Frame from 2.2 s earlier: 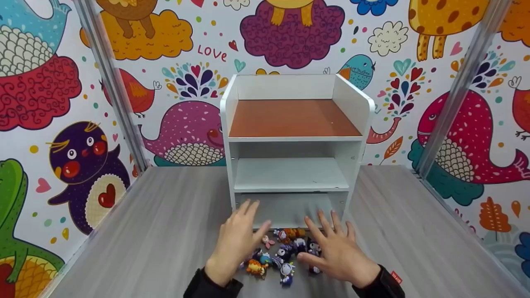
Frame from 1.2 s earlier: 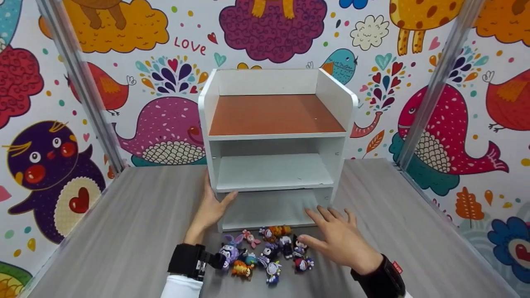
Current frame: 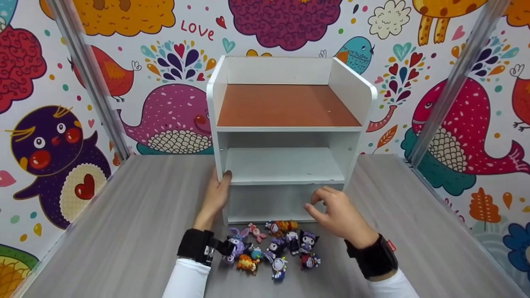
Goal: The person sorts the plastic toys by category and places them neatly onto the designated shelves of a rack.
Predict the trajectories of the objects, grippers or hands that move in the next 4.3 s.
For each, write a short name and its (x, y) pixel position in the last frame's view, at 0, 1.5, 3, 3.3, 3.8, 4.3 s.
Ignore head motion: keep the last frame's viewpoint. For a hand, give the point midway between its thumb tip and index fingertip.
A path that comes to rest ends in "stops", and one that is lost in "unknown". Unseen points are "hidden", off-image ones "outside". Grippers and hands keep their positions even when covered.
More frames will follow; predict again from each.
right hand: (306, 211) (293, 231) (288, 233) (289, 234) stops

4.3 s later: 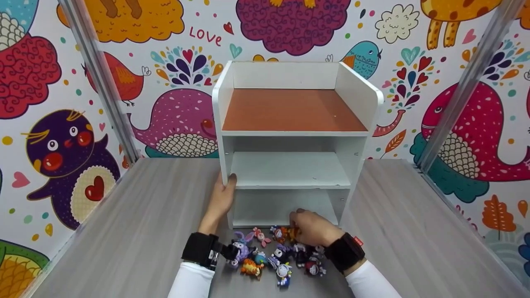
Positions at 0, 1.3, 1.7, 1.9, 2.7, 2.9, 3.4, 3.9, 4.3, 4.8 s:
yellow Winnie the Pooh figure: (293, 233) (304, 211) (305, 210) (306, 209) (312, 208) (314, 208) stops
right hand: (297, 236) (300, 220) (300, 219) (302, 217) (308, 215) (312, 215) (314, 213) stops

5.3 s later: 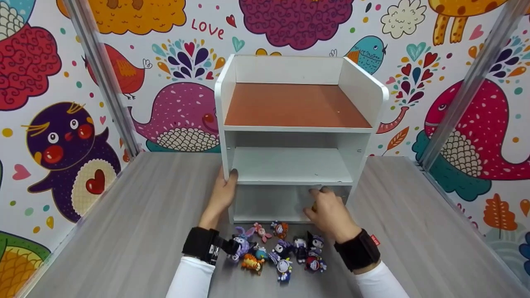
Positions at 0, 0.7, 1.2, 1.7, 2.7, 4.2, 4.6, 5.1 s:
orange striped Tigger figure: (253, 262) (253, 262) (248, 265) (248, 266) (245, 276) (267, 237) (267, 235) (267, 228)
right hand: (306, 205) (253, 267) (252, 268) (253, 267) (246, 283) (260, 243) (260, 241) (262, 231)

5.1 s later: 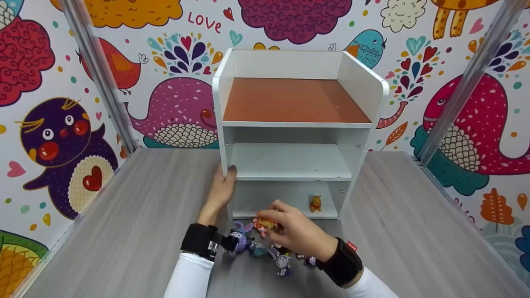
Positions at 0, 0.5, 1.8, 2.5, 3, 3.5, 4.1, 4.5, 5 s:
orange striped Tigger figure: (266, 223) (280, 213) (297, 201) stops
right hand: (261, 227) (278, 218) (297, 199) (292, 202) (291, 206) (292, 208) (293, 207) (293, 205) (293, 202)

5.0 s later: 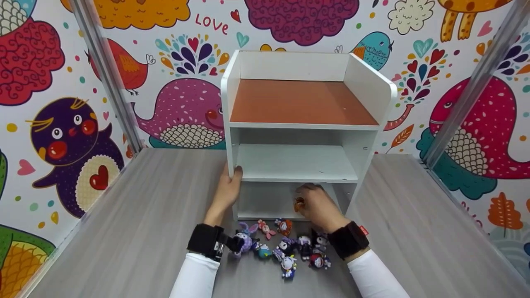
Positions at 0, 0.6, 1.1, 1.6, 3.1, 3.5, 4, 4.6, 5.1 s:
pink Piglet figure: (265, 228) (265, 228) (261, 225) (258, 226) (269, 213) (272, 208) (277, 205) (278, 204) (280, 201)
right hand: (298, 204) (276, 217) (264, 232) (261, 234) (266, 220) (268, 215) (274, 213) (276, 207) (277, 207)

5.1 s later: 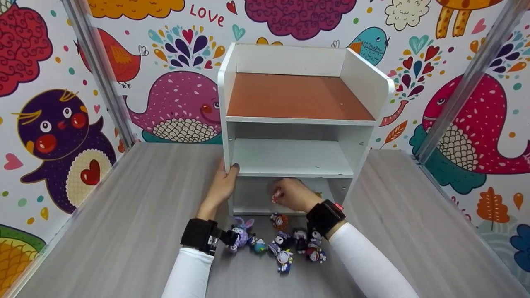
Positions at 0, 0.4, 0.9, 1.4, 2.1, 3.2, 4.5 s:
right hand: (273, 202) (275, 201) (271, 198) (274, 203) (271, 198) (275, 200) (279, 229)

